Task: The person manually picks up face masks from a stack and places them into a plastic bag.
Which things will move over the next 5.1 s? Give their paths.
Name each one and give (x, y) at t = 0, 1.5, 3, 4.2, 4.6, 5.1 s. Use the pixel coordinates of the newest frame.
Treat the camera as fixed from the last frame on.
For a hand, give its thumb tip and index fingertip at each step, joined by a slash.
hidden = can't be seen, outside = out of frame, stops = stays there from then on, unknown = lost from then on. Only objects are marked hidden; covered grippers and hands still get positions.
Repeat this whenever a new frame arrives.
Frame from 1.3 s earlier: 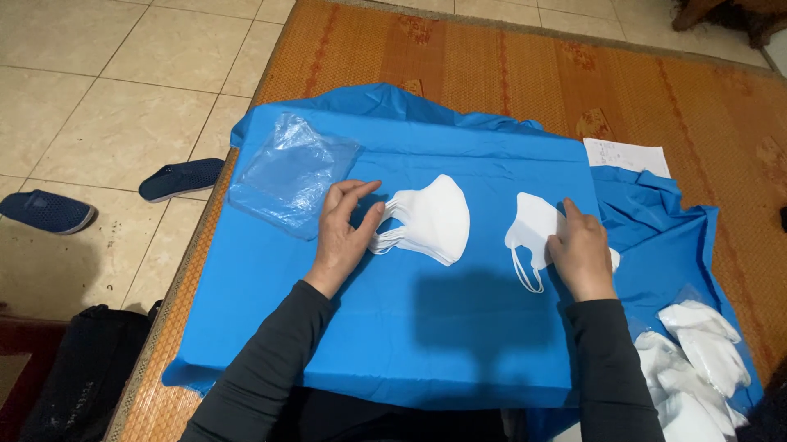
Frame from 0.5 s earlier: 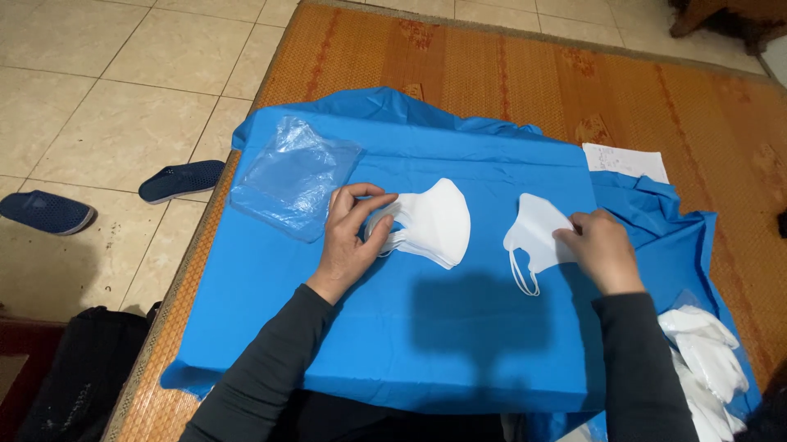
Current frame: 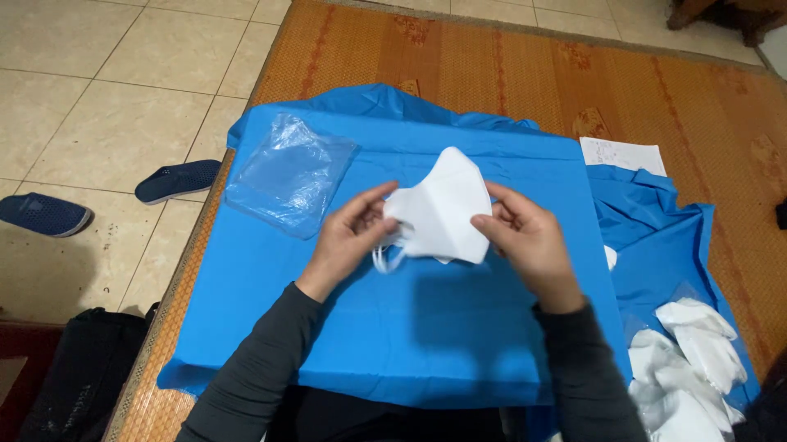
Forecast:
stack of white face masks: hidden (430, 224) (422, 273) (424, 295) (417, 296) (414, 297)
clear plastic bag: (290, 174) (290, 174) (290, 174) (290, 174) (290, 174) (332, 180)
left hand: (395, 230)/(395, 189) (435, 216)/(415, 196) (420, 295)/(413, 257) (375, 325)/(371, 281) (331, 284)/(328, 244) (297, 196)/(293, 193)
right hand: (475, 221)/(475, 185) (451, 230)/(472, 199) (424, 309)/(462, 249) (455, 298)/(448, 275) (441, 298)/(435, 283) (438, 300)/(431, 284)

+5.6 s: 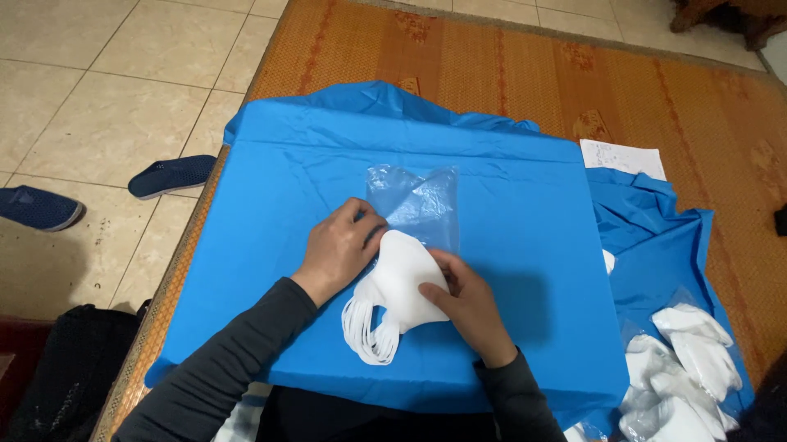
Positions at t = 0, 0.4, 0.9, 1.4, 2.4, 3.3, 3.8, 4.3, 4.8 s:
stack of white face masks: (405, 281) (402, 275) (409, 263) (401, 254) (409, 187) (395, 187) (395, 183) (400, 190) (403, 190)
clear plastic bag: (414, 210) (418, 202) (420, 199) (413, 197) (408, 193) (394, 195) (393, 193) (398, 200) (402, 200)
left hand: (384, 234)/(382, 225) (386, 229)/(390, 214) (394, 252)/(384, 226) (388, 238)/(385, 229) (372, 237)/(376, 206) (362, 249)/(367, 224) (382, 241)/(357, 197) (380, 231)/(378, 184) (373, 225)/(385, 199)
right hand: (423, 286)/(424, 255) (424, 281)/(411, 258) (432, 268)/(425, 246) (423, 286)/(406, 238) (419, 209)/(393, 163) (402, 232)/(407, 191) (388, 235)/(412, 191) (391, 276)/(395, 245) (416, 271)/(405, 239)

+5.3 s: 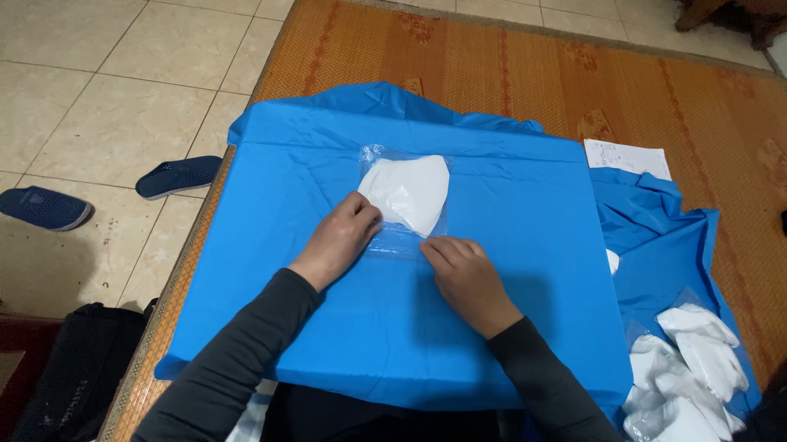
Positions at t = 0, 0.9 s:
left hand: (381, 229)/(377, 219) (374, 207)/(360, 201)
right hand: (438, 268)/(423, 246) (435, 217)/(445, 208)

